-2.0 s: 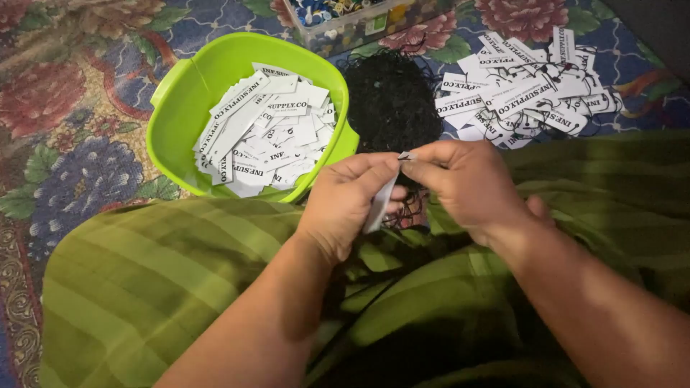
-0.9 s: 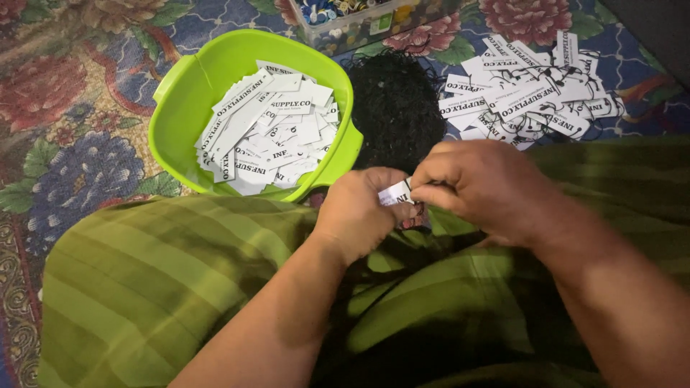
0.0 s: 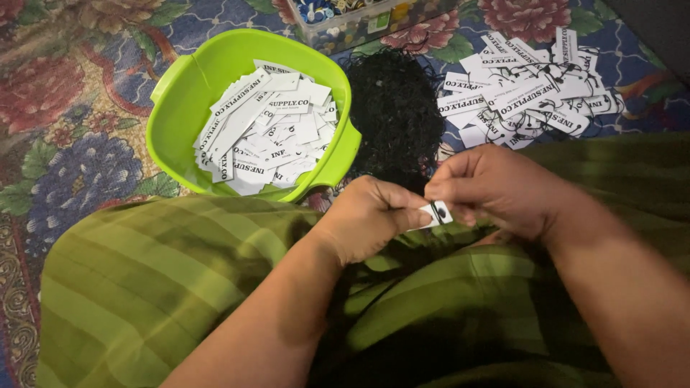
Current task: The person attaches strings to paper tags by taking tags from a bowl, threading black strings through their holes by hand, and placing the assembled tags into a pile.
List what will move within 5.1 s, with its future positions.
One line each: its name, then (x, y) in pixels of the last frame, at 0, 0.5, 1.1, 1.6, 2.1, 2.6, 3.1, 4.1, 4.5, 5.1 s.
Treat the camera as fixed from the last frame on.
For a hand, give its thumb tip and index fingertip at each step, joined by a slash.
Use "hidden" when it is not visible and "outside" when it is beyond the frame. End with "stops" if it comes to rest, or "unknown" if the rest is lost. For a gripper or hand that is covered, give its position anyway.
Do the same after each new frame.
white printed paper tag: (425, 217) (396, 199) (456, 153) (521, 47) stops
white printed paper tag: hidden hidden hidden hidden hidden hidden hidden (301, 123) (358, 90) (377, 133)
thin black string: (437, 212) (411, 171) (483, 125) hidden hidden hidden hidden hidden hidden hidden
left hand: (420, 221)/(428, 217) (410, 173)/(408, 185) (319, 142)/(320, 144) (313, 141)/(306, 151) (290, 169)/(288, 172) (322, 141)/(302, 167) (336, 160)/(332, 151) (297, 124)/(306, 111) (356, 92)/(358, 92) (373, 95)/(377, 104)
right hand: (435, 195)/(438, 204) (426, 170)/(412, 171) (488, 139)/(483, 142) (484, 139)/(480, 129) (420, 197)/(403, 166) (446, 166)/(425, 158) (455, 150)/(446, 141) (457, 8)/outside (400, 81)/(396, 64) (402, 104)/(384, 96)

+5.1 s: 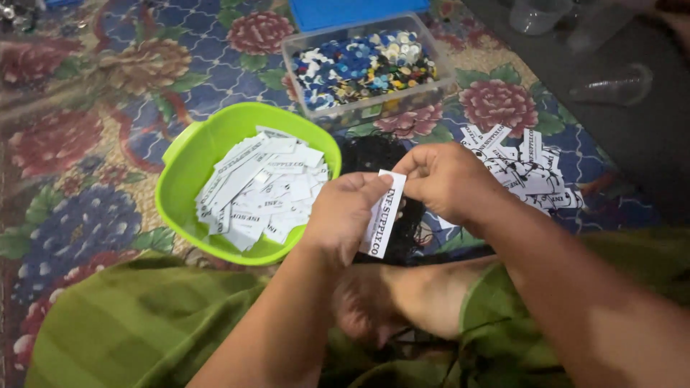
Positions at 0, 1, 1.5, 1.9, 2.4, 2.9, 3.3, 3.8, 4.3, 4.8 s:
white printed paper tag: (383, 213) (381, 229) (381, 234) (363, 236) (415, 232) (434, 231) (422, 214) (422, 215) (446, 212) (414, 216)
left hand: (386, 182)/(389, 189) (370, 191)/(374, 199) (368, 199)/(372, 201) (348, 201)/(348, 201) (399, 192)/(397, 194) (431, 197)/(433, 201) (413, 188)/(413, 190) (417, 184)/(408, 193) (437, 174)/(433, 179) (404, 184)/(404, 190)
right hand: (410, 194)/(396, 183) (399, 206)/(398, 209) (412, 192)/(411, 201) (423, 196)/(420, 203) (418, 193)/(411, 197) (470, 121)/(469, 116) (456, 150)/(450, 137) (442, 191)/(433, 194) (446, 175)/(448, 188) (441, 187)/(447, 184)

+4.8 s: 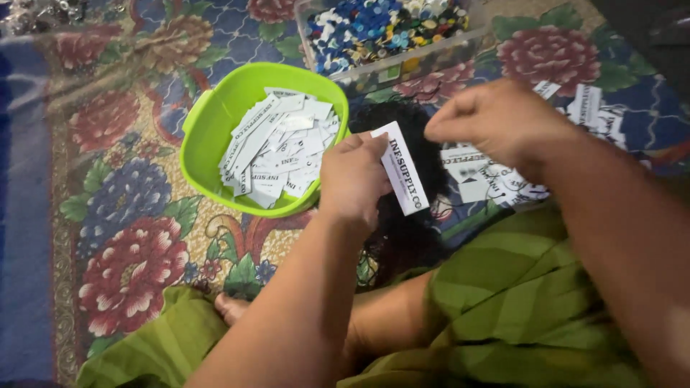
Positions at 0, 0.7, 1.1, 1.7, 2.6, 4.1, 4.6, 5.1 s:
white printed paper tag: (401, 168) (405, 162) (424, 160) (402, 186) (390, 204) (370, 173) (373, 146) (377, 150)
left hand: (383, 134)/(388, 141) (391, 134)/(403, 130) (400, 136)/(421, 122) (380, 153)/(388, 161) (371, 134)/(395, 141) (366, 135)/(377, 141) (362, 117)/(374, 142) (361, 123)/(378, 131)
right hand: (421, 132)/(432, 126) (417, 124)/(420, 126) (430, 117)/(429, 117) (390, 151)/(378, 136) (395, 142)/(386, 137) (387, 163)/(384, 160) (382, 148)/(374, 147) (391, 154)/(387, 154)

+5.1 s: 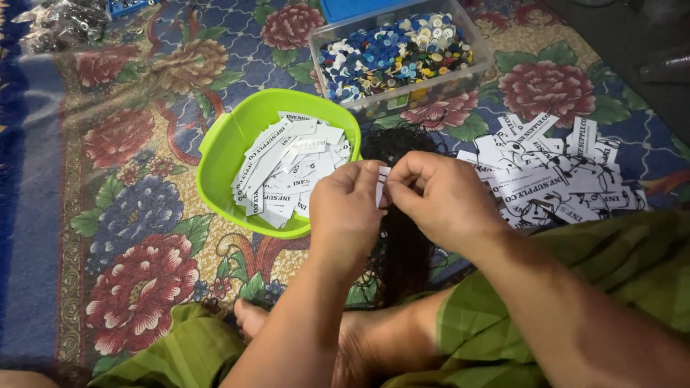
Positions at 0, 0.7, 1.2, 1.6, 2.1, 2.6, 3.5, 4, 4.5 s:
white printed paper tag: (382, 189) (375, 178) (376, 216) (394, 221) (390, 216) (399, 221) (392, 232) (381, 227) (377, 232)
thin black string: (384, 179) (389, 175) (392, 173) (390, 165) (406, 174) (409, 183) (389, 194) (392, 191) (393, 199)
left hand: (367, 164)/(383, 170) (394, 168)/(400, 181) (374, 157)/(393, 161) (411, 181)/(400, 192) (393, 168)/(399, 189) (404, 186)/(393, 192) (369, 194)/(377, 195) (383, 190)/(386, 193) (382, 199)/(383, 197)
right hand: (395, 193)/(391, 192) (388, 196)/(376, 197) (390, 182)/(385, 171) (410, 180)/(396, 182) (413, 178)/(405, 166) (402, 181)/(396, 166) (396, 198)/(389, 183) (399, 199)/(387, 182) (401, 201)/(396, 195)

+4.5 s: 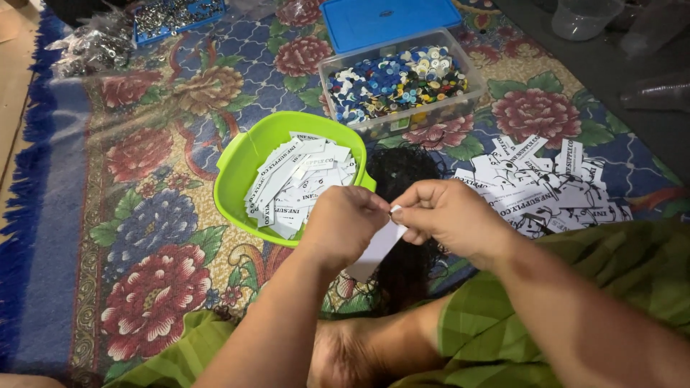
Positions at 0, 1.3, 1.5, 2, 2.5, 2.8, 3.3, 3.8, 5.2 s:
green plastic bowl: (291, 179) (291, 179) (291, 179) (291, 179) (291, 179) (291, 179) (291, 179) (291, 179) (305, 184)
white printed paper tag: (377, 247) (480, 153) stops
thin black string: hidden hidden hidden hidden (410, 168) (430, 149) (408, 192) (407, 206) (443, 176)
left hand: (382, 216)/(383, 214) (386, 236)/(372, 207) (398, 239)/(387, 219) (387, 218)/(380, 191) (409, 185)/(409, 189) (392, 184)/(395, 185) (400, 193)/(398, 205) (384, 194)/(382, 200) (364, 239)/(336, 244)
right hand: (400, 217)/(395, 212) (427, 245)/(418, 235) (427, 232)/(417, 226) (410, 194)/(400, 185) (429, 165)/(406, 151) (471, 136)/(456, 121) (404, 211)/(374, 176) (430, 220)/(440, 227) (451, 169)/(445, 171)

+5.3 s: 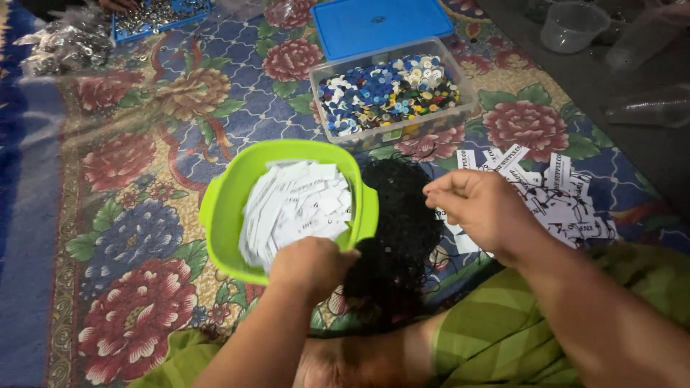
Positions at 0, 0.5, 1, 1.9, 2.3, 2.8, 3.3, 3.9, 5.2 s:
green plastic bowl: (287, 213) (278, 241) stops
white printed paper tag: hidden hidden hidden (264, 229) (377, 210) (391, 213) (364, 200) (383, 230) (392, 270)
thin black string: (425, 197) (414, 210) (414, 207) (408, 204) (395, 204) (402, 209) (383, 235) (398, 219) (391, 219)
left hand: (357, 258)/(326, 267) (306, 279)/(294, 235) (283, 264)/(280, 266) (272, 245)/(264, 250) (364, 221)/(380, 197) (384, 226)/(403, 214) (350, 191)/(341, 186) (383, 245)/(396, 224) (376, 215)/(384, 222)
right hand: (430, 195)/(425, 196) (425, 217)/(417, 211) (426, 214)/(418, 212) (419, 209)/(412, 207) (405, 213)/(401, 214) (412, 212)/(413, 215) (389, 239)/(387, 239) (401, 228)/(410, 232) (397, 228)/(392, 231)

